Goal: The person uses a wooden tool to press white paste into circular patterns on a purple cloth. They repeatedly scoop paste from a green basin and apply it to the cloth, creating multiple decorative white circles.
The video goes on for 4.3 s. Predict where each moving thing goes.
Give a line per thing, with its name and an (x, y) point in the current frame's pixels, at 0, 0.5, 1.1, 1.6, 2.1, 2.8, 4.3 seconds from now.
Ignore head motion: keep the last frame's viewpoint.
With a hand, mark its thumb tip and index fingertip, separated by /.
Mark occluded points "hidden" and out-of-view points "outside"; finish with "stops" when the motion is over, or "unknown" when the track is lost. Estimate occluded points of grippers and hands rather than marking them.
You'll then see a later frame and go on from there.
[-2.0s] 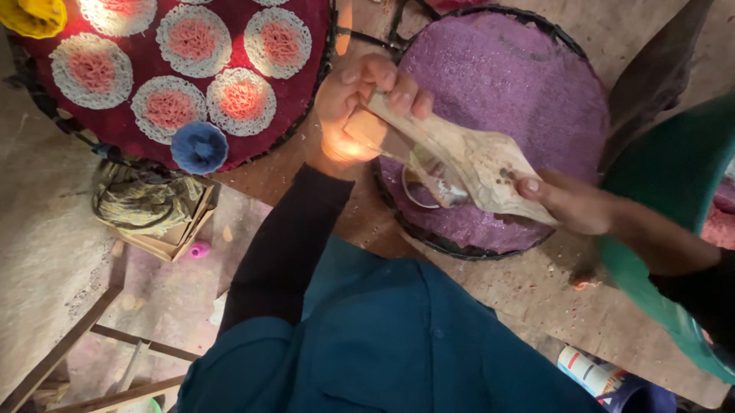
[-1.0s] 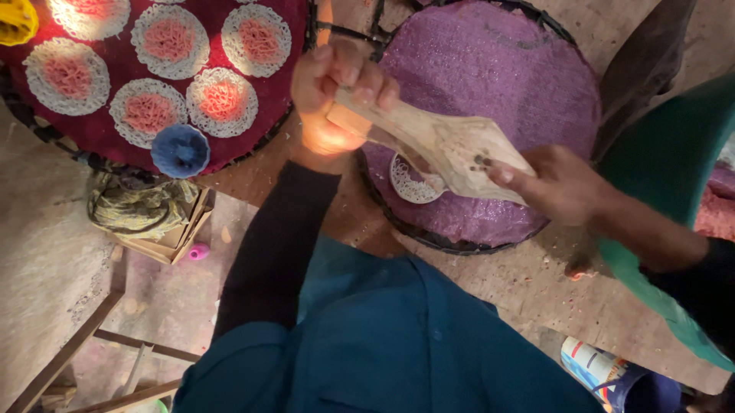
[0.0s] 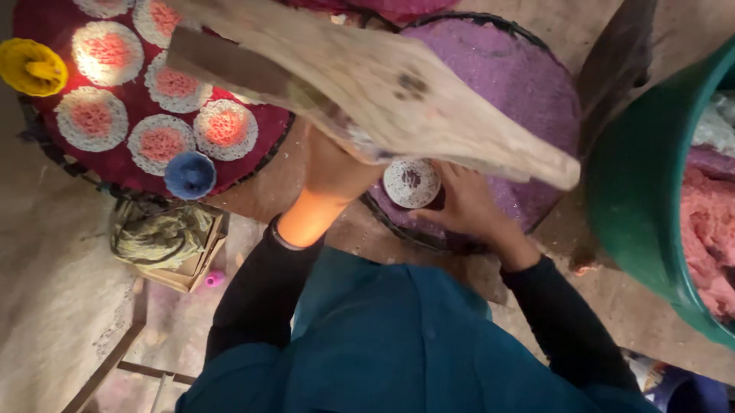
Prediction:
wooden press half with white plunger: (402, 92) (340, 84) (412, 64) (422, 101) (413, 102) (400, 107) (314, 99)
wooden press half with brass barrel: (333, 120) (296, 124) (344, 87) (383, 121) (384, 128) (368, 127) (276, 151)
thin white ring mold: (412, 182) (407, 175) (380, 137) (380, 137) (380, 137) (380, 137) (474, 192)
left hand: (408, 149)/(377, 99) (376, 136)/(340, 89) (398, 110)/(363, 57) outside/(284, 27) (260, 34)/(279, 53) (244, 38)/(263, 60) (347, 124)/(319, 104)
right hand: (414, 217)/(428, 157) (409, 207)/(419, 141) (470, 143)/(463, 137) (465, 114)/(462, 159) (456, 105)/(475, 158) (441, 117)/(477, 154) (455, 226)/(496, 152)

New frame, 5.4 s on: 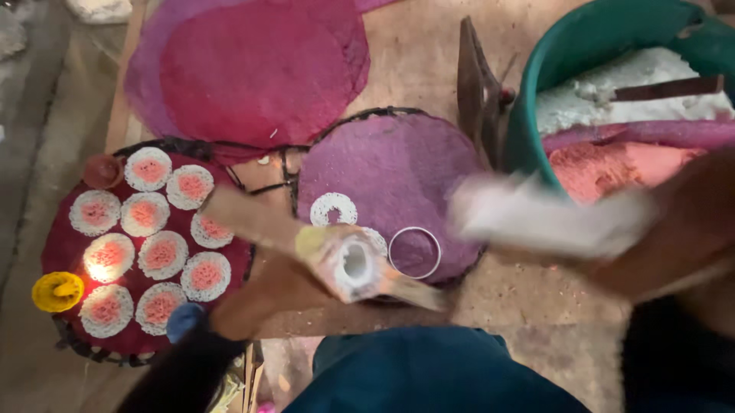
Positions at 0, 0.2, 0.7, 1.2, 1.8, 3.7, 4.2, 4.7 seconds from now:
wooden press half with white plunger: (620, 241) (558, 115) (323, 126) (311, 132) (329, 114) (273, 33) (374, 159) (472, 195)
wooden press half with brass barrel: (354, 264) (390, 273) (313, 256) (330, 236) (330, 220) (298, 78) (212, 146) (291, 73)
dark flat spatula for white paste: (666, 89) (656, 73) (646, 56) (689, 43) (642, 66) (541, 79) (641, 72) (630, 59)
left hand: (376, 285)/(381, 250) (405, 286)/(410, 250) (314, 231)/(294, 183) (312, 212)/(305, 198) (336, 184)/(322, 153) (268, 62)/(296, 59) (235, 145)/(270, 150) (332, 121)/(337, 107)
right hand: (492, 218)/(505, 177) (531, 33)/(508, 35) (593, 51)/(598, 49) (630, 44)/(634, 51) (560, 88)/(563, 90) (585, 105)/(583, 99) (571, 57)/(579, 59) (514, 175)/(426, 164)

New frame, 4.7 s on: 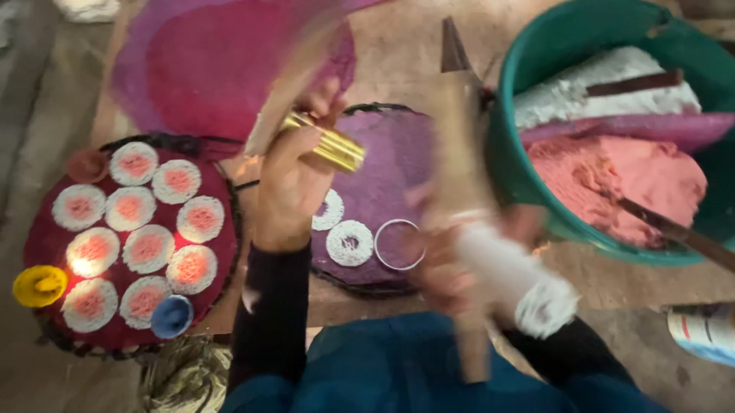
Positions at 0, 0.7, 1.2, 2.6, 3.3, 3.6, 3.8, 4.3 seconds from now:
wooden press half with white plunger: (469, 229) (454, 252) (442, 188) (494, 177) (354, 234) (353, 244) (356, 244) (371, 240)
wooden press half with brass barrel: (287, 109) (383, 275) (382, 213) (462, 160) (322, 259) (322, 262) (326, 261) (343, 260)
round tray with purple cloth: (385, 197) (385, 197) (385, 197) (375, 211) stops
left hand: (328, 156)/(333, 141) (414, 306)/(403, 273) (345, 249)/(324, 232) (288, 191)/(268, 186) (185, 215)/(229, 178) (207, 216)/(227, 209) (211, 217)/(229, 211) (248, 214)/(263, 212)
right hand: (510, 211)/(422, 196) (442, 321)/(452, 215) (442, 280)/(399, 237) (467, 229)/(467, 212) (421, 229)/(419, 269) (409, 237)/(416, 273) (412, 240)/(422, 270) (411, 236)/(437, 272)

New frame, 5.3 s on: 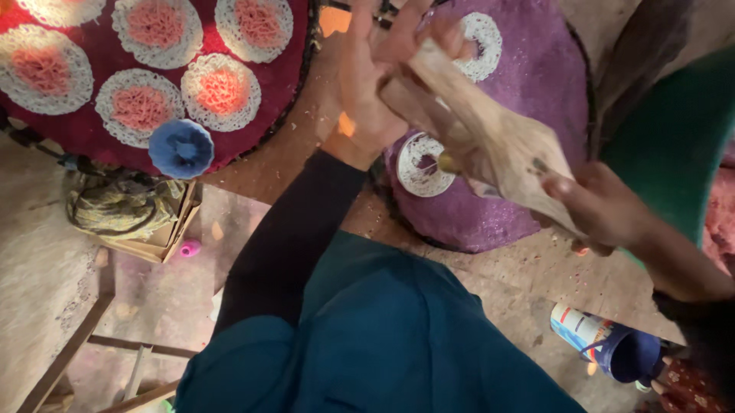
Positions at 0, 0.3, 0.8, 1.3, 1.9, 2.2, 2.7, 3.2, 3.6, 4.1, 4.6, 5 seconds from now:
wooden press half with white plunger: (519, 158) (544, 145) (439, 82) (455, 61) (622, 112) (556, 114) (552, 120) (545, 103) (528, 108) (577, 74) (437, 50) (416, 62)
wooden press half with brass barrel: (469, 161) (481, 124) (378, 105) (392, 90) (549, 106) (507, 117) (506, 127) (500, 107) (484, 110) (525, 79) (382, 75) (369, 89)
thin white ring mold: (426, 165) (426, 165) (424, 169) (446, 151) (473, 128) (473, 128) (473, 128) (473, 128) (473, 128) (473, 128) (472, 134) (501, 155)
left hand: (368, 20)/(442, 5) (482, 167)/(498, 125) (450, 142)/(440, 90) (470, 139)/(455, 75) outside outside outside/(474, 10) outside/(458, 4) outside (563, 109)/(570, 76) (470, 101)/(466, 63) (450, 108)/(438, 64)
right hand: (545, 174)/(543, 215) (584, 188)/(517, 197) (420, 200)/(439, 148) (477, 143)/(529, 75) (625, 175)/(571, 182) (581, 137)/(536, 177) (578, 135)/(554, 191) (571, 126)/(568, 169) (557, 126)/(556, 183) (569, 133)/(547, 111) (465, 156)/(484, 101) (497, 177)/(540, 99)

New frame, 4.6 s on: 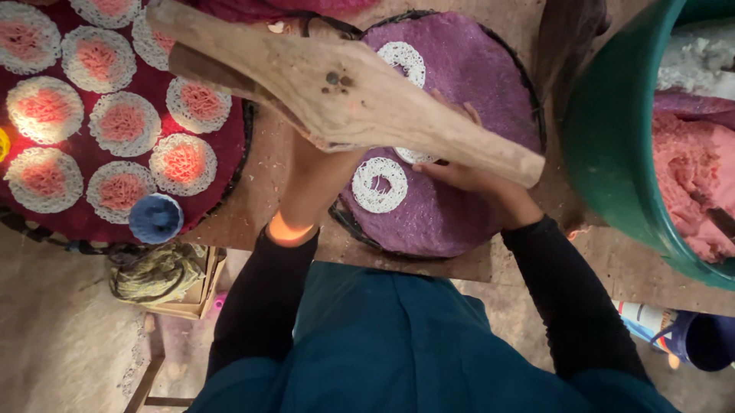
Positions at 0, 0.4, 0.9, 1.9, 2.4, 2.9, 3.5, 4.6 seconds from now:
wooden press half with white plunger: (335, 92) (317, 106) (341, 122) (694, 343) (655, 189) (642, 137) (375, 91) (382, 102)
wooden press half with brass barrel: (293, 124) (282, 138) (286, 152) (437, 222) (407, 245) (415, 230) (230, 152) (241, 151)
thin white ring mold: (418, 151) (444, 165) (434, 223) (437, 207) stops
left hand: (379, 126)/(365, 96) (360, 138)/(339, 104) (373, 143)/(343, 114) (417, 267)/(419, 215) (422, 208)/(440, 168) (435, 208)/(442, 177) (279, 136)/(267, 109) (269, 133)/(277, 107)
right hand: (416, 173)/(416, 120) (438, 187)/(462, 107) (425, 249)/(472, 184) (612, 333)/(599, 372) unknown

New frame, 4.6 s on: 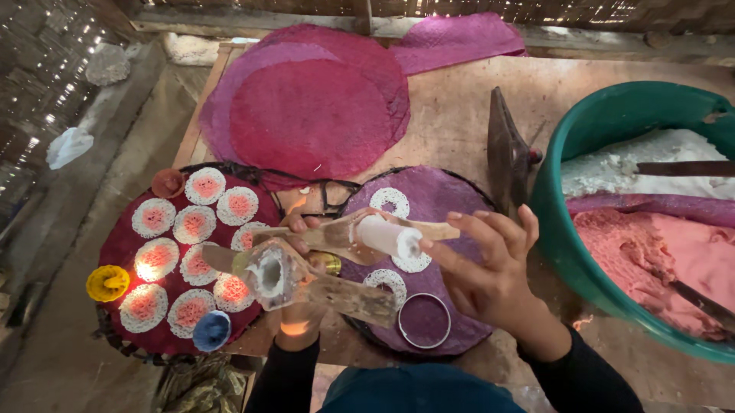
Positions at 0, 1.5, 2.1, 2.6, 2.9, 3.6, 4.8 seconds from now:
wooden press half with white plunger: (365, 235) (355, 212) (358, 196) (363, 199) (371, 181) (378, 168) (342, 154)
wooden press half with brass barrel: (273, 273) (267, 275) (310, 266) (379, 284) (316, 251) (412, 206) (389, 184)
dark flat spatula for white paste: (686, 169) (686, 169) outside outside (715, 162) (590, 237) (463, 248)
left hand: (291, 260)/(298, 244) (320, 234)/(329, 216) (273, 210)/(281, 192) (289, 215)/(296, 198) (286, 209)/(293, 190) (424, 192)/(402, 165) (405, 178)/(387, 156)
right hand: (441, 259)/(420, 246) (515, 165)/(523, 127) outside (724, 148)/(728, 156) (666, 169)/(670, 170) (628, 251)/(615, 233) (472, 269)/(468, 254)

